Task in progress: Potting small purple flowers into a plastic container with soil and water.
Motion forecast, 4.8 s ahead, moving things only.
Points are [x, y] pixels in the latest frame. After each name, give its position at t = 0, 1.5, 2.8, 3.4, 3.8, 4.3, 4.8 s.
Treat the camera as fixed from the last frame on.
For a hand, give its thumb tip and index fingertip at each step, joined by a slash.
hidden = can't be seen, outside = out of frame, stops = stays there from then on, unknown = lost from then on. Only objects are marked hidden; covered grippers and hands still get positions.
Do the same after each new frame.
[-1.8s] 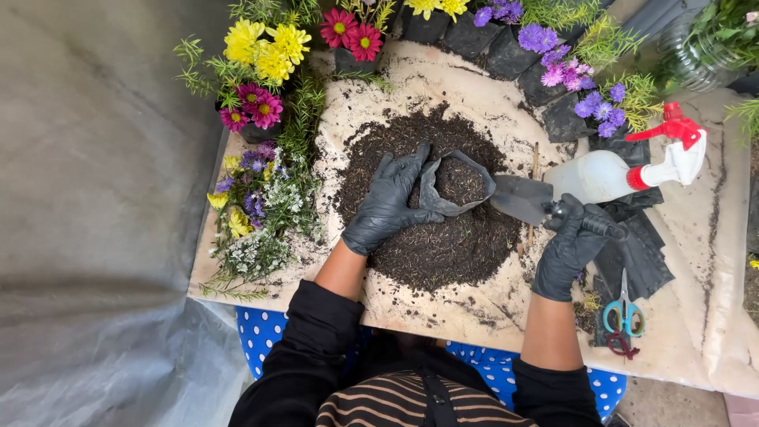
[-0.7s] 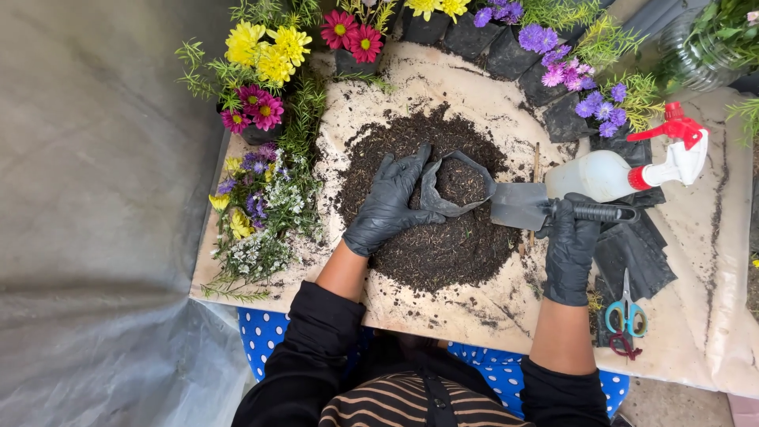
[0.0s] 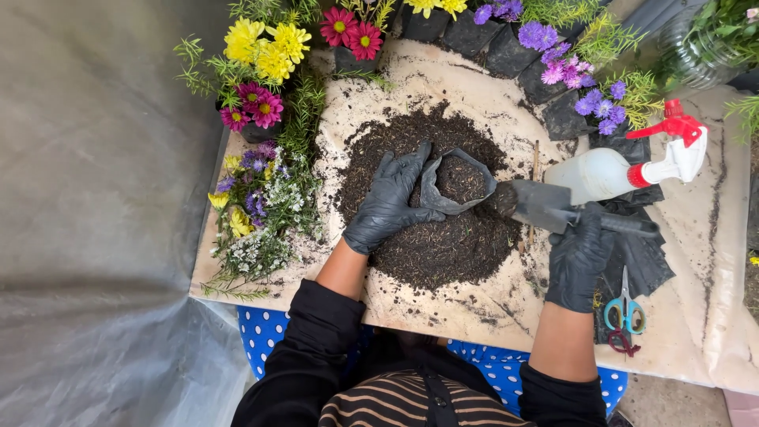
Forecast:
metal garden trowel with black handle: [566, 212] [556, 181] [551, 206] [548, 208] [584, 196] [553, 160] [554, 175]
right hand: [587, 207]/[586, 208] [577, 193]/[588, 181] [566, 197]/[576, 193] [562, 200]/[570, 194] [610, 191]/[616, 185] [565, 152]/[573, 140] [571, 183]/[593, 171]

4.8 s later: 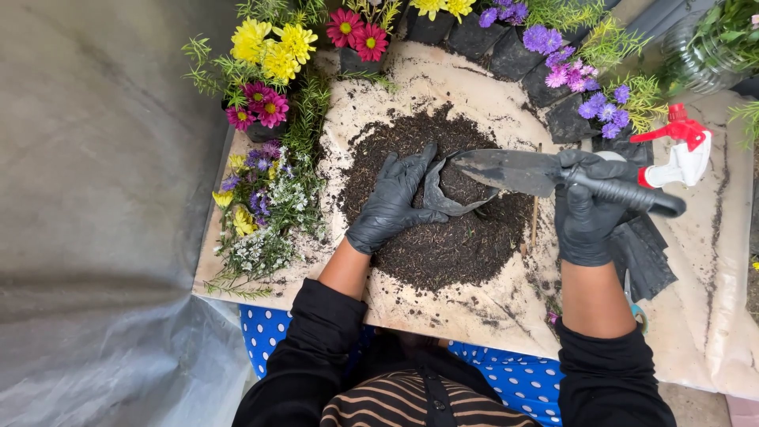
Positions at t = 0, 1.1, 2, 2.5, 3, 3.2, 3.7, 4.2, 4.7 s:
metal garden trowel with black handle: [559, 177] [558, 199] [554, 200] [550, 198] [555, 197] [602, 203] [555, 205] [549, 210] [554, 204]
right hand: [575, 186]/[597, 174] [572, 215]/[576, 199] [565, 221]/[566, 212] [556, 215]/[560, 206] [561, 208]/[560, 201] [613, 193]/[627, 187] [571, 196]/[575, 196] [548, 198]/[548, 199] [574, 190]/[569, 198]

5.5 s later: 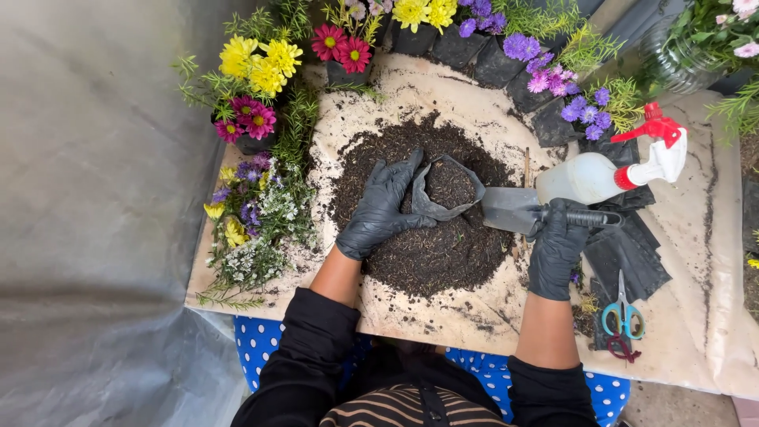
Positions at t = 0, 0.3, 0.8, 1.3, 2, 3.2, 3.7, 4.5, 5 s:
metal garden trowel with black handle: [540, 212] [537, 208] [572, 196] [534, 156] [541, 161] [530, 198] [534, 190] [540, 189] [531, 192]
right hand: [561, 199]/[552, 206] [556, 192]/[553, 198] [599, 195]/[591, 194] [552, 140]/[549, 147] [546, 163]/[557, 149] [540, 206]/[542, 195] [541, 197]/[546, 187] [545, 195]/[555, 185] [537, 200]/[544, 187]

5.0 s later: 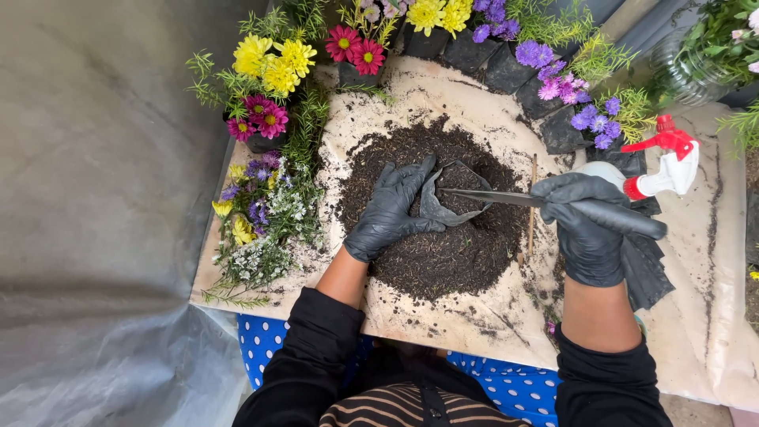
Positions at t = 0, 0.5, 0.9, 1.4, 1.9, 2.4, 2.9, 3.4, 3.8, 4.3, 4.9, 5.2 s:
metal garden trowel with black handle: [543, 202] [548, 187] [540, 196] [492, 238] [481, 242] [498, 220] [506, 178] [527, 179] [498, 228] [493, 228] [515, 214] [506, 182]
left hand: [442, 231]/[431, 159] [450, 236]/[432, 159] [448, 232]/[429, 155] [451, 231]/[428, 152] [450, 229]/[422, 155] [455, 232]/[427, 157] [454, 227]/[411, 148] [459, 227]/[415, 141] [456, 231]/[421, 155] [458, 231]/[427, 151] [457, 231]/[424, 151] [457, 230]/[420, 146]
right hand: [549, 209]/[557, 197] [561, 193]/[566, 186] [546, 193]/[554, 191] [469, 248]/[480, 241] [457, 251]/[468, 253] [483, 234]/[499, 219] [519, 191]/[527, 179] [535, 191]/[545, 184] [472, 247]/[495, 234] [487, 238]/[491, 225] [517, 233]/[526, 191] [516, 200]/[504, 176]

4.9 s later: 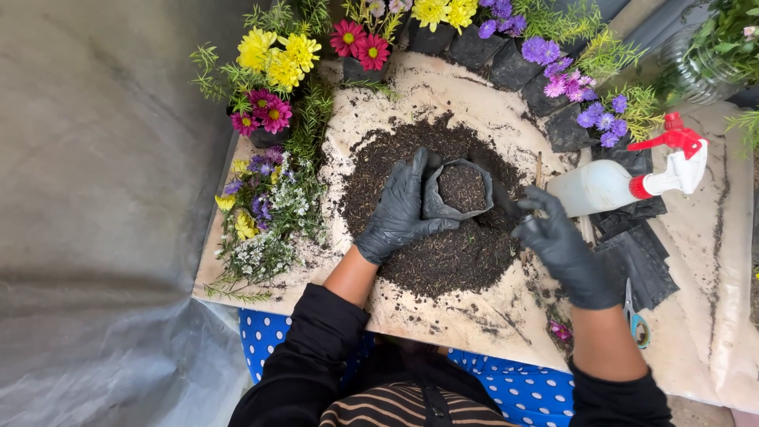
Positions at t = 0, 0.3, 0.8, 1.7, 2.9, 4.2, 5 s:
metal garden trowel with black handle: [516, 212] [507, 180] [492, 168] [501, 241] [508, 233] [536, 215] [580, 201]
right hand: [517, 232]/[527, 189] [517, 198]/[505, 174] [495, 182]/[480, 167] [520, 232]/[489, 246] [520, 249]/[516, 228] [529, 214]/[551, 223] [577, 194]/[576, 171]

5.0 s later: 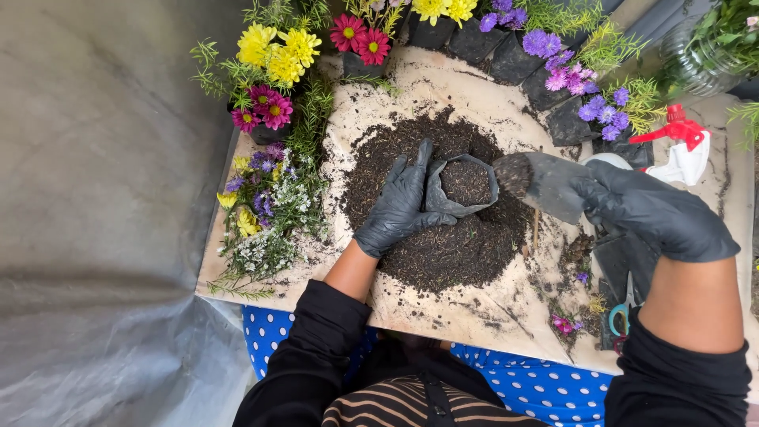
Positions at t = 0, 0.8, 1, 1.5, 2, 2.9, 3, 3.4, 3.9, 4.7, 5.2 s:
metal garden trowel with black handle: [581, 196] [550, 172] [556, 164] [554, 176] [537, 196] [535, 192] [537, 189] [552, 182] [538, 172] [543, 201] [549, 190]
right hand: [579, 189]/[577, 166] [540, 164]/[571, 173] [549, 162]/[549, 126] [588, 181]/[562, 183] [561, 207]/[558, 200] [561, 203]/[550, 195] [558, 195]/[553, 190] [575, 195]/[565, 194] [553, 176]/[554, 176] [573, 207]/[553, 193] [569, 197]/[554, 184]

